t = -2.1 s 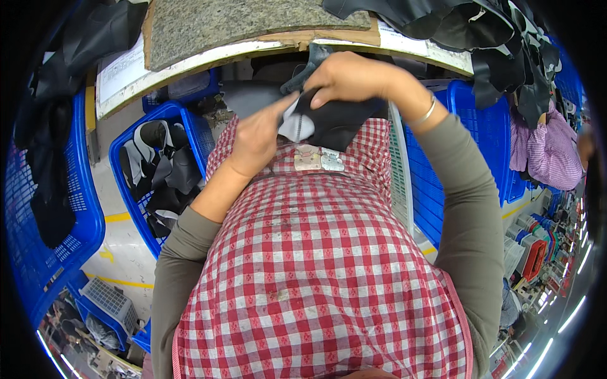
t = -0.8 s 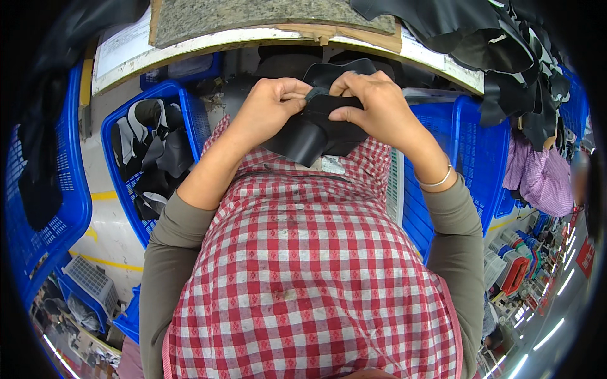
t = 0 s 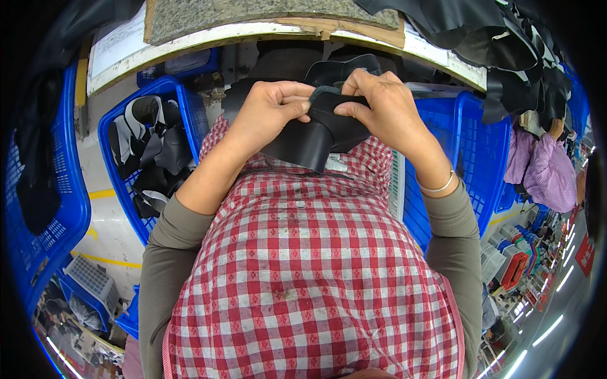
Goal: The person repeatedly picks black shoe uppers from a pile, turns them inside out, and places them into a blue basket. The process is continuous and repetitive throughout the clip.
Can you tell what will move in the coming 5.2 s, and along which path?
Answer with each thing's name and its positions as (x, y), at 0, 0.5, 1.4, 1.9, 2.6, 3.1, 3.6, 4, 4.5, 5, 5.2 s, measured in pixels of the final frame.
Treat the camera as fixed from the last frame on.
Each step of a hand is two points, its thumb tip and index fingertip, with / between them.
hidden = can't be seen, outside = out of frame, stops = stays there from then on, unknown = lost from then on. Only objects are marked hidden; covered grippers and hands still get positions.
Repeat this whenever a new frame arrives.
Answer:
black leather shoe upper: (315, 121) (315, 122) (313, 123) (322, 119) (326, 119) (337, 120) (344, 113) (344, 110) (350, 116) hidden hidden
black leather shoe upper: (398, 9) (398, 9) (398, 9) (398, 9) (398, 9) (398, 9) (398, 9) (398, 9) (398, 9) outside outside
left hand: (309, 105)/(320, 93) (311, 110)/(322, 97) (331, 128)/(335, 119) (337, 123)/(345, 103) (330, 127)/(343, 101) (346, 109)/(353, 98) (365, 88)/(358, 94) (351, 91)/(347, 86) (258, 116)/(258, 103) unknown
right hand: (341, 110)/(352, 95) (339, 108)/(353, 97) (347, 123)/(352, 100) (356, 113)/(365, 95) (363, 112)/(377, 97) (349, 113)/(359, 106) (341, 110)/(357, 105) (335, 102)/(352, 102) (360, 119)/(363, 108) outside outside

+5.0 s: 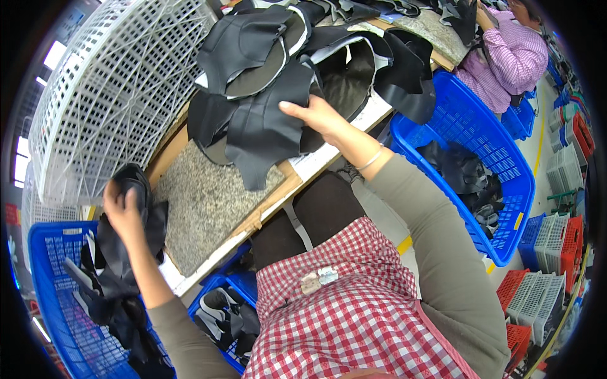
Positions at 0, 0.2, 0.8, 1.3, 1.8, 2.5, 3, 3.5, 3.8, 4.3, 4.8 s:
black leather shoe upper: (270, 123) (269, 123) (222, 139) (187, 220) (199, 206) (200, 197) (192, 186) (214, 201) (218, 204) (222, 204) (229, 205)
left hand: (133, 193)/(118, 182) (217, 145)/(213, 134) (200, 223)/(186, 195) (185, 266)/(168, 260) (204, 265)/(182, 241) (218, 262)/(216, 245) (205, 268)/(215, 247) (214, 258)/(218, 246) (227, 259)/(230, 242) (232, 259)/(229, 238) (247, 254)/(243, 243)
right hand: (281, 109)/(284, 104) (272, 148)/(278, 138) (259, 204)/(250, 184) (278, 234)/(256, 238) (258, 220)/(255, 242) (277, 231)/(263, 235) (309, 167)/(268, 158) (247, 236)/(229, 232) (262, 219)/(251, 217) (266, 242)/(247, 236) (265, 244)/(255, 241)

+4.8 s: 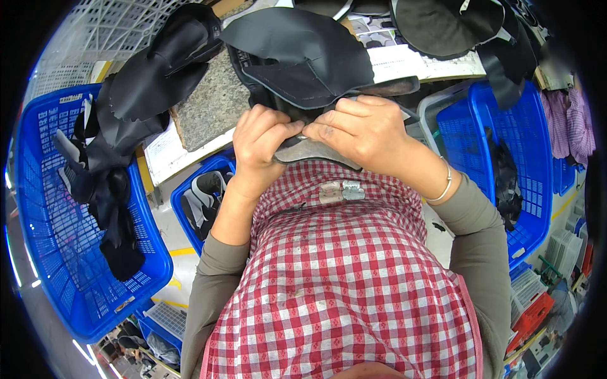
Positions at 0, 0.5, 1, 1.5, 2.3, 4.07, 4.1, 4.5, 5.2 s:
black leather shoe upper: (296, 71) (296, 69) (299, 60) (300, 68) (341, 5) (332, 190) (332, 187) (329, 159) (327, 154)
left hand: (291, 136)/(295, 122) (293, 146)/(295, 126) (268, 113)/(287, 102) (329, 158)/(346, 132) (288, 80)/(323, 51) (306, 199)/(317, 202) (314, 207)/(318, 204) (308, 184)/(306, 162) (327, 178)/(331, 169)
right hand: (323, 133)/(314, 124) (356, 122)/(344, 111) (345, 119)/(338, 111) (358, 50)/(347, 57) (377, 25)/(353, 21) (362, 216)/(366, 213) (360, 215)/(365, 212) (357, 195)/(355, 191) (344, 184)/(350, 179)

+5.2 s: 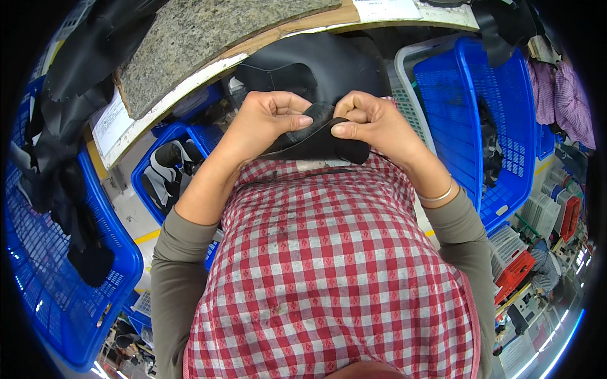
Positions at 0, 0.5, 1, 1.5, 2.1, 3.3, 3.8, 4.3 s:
black leather shoe upper: (308, 95) (306, 94) (302, 101) (307, 109) (293, 144) (301, 131) (300, 137) (317, 133)
left hand: (309, 123)/(314, 112) (298, 128)/(305, 116) (288, 134)/(299, 122) (301, 133)/(301, 129) (254, 127)/(272, 118) (278, 136)/(251, 97) (288, 134)/(268, 104) (301, 135)/(289, 120)
right hand: (330, 127)/(337, 123) (318, 128)/(327, 131) (299, 140)/(311, 136) (347, 112)/(345, 108) (313, 151)/(328, 143) (299, 142)/(312, 115) (295, 145)/(303, 122) (319, 149)/(329, 130)

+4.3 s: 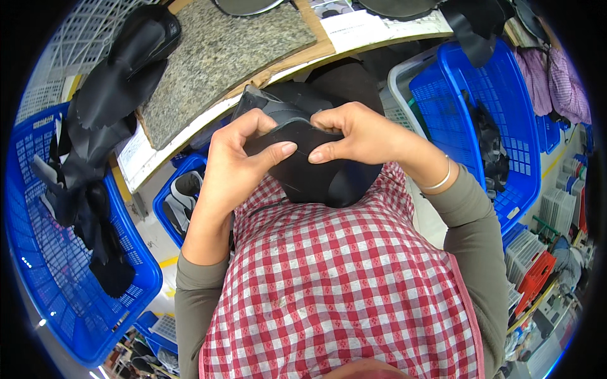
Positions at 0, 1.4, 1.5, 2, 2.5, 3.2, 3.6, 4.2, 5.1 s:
black leather shoe upper: (308, 147) (227, 193) (166, 197) (310, 139) (297, 129) (273, 121) (276, 115) (287, 132) (286, 135)
left hand: (293, 150)/(282, 138) (117, 117)/(134, 133) (137, 95)/(147, 118) (225, 224)/(215, 122) (267, 139)/(265, 119) (278, 134)/(286, 108) (285, 135)/(282, 126) (292, 148)/(285, 143) (279, 188)/(282, 176)
right hand: (312, 161)/(321, 143) (374, 134)/(372, 126) (346, 86)/(344, 45) (361, 121)/(360, 103) (339, 135)/(340, 104) (340, 153)/(347, 121) (336, 140)/(347, 106) (341, 144)/(349, 111) (352, 163)/(335, 141)

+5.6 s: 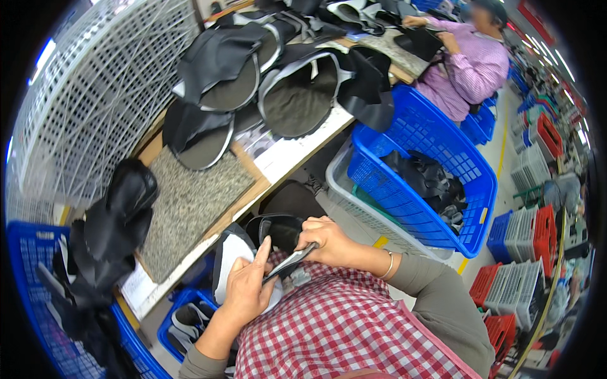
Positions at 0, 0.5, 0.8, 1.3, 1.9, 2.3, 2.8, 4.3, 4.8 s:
black leather shoe upper: (264, 251) (272, 240) (273, 253) (258, 242) (268, 224) (279, 241) (256, 234) (273, 256) (276, 260)
left hand: (274, 282)/(270, 237) (281, 265)/(276, 217) (278, 284)/(263, 235) (226, 235)/(223, 234) (253, 259)/(255, 245) (279, 242)/(269, 244) (234, 279)/(225, 272) (270, 256)/(269, 253) (266, 253)/(269, 246)
right hand: (303, 257)/(306, 250) (296, 258)/(297, 252) (289, 280)/(292, 265) (262, 245)/(265, 240) (275, 262)/(278, 259) (283, 282)/(283, 277) (252, 277)/(251, 272) (286, 255)/(287, 249) (289, 251)/(285, 235)

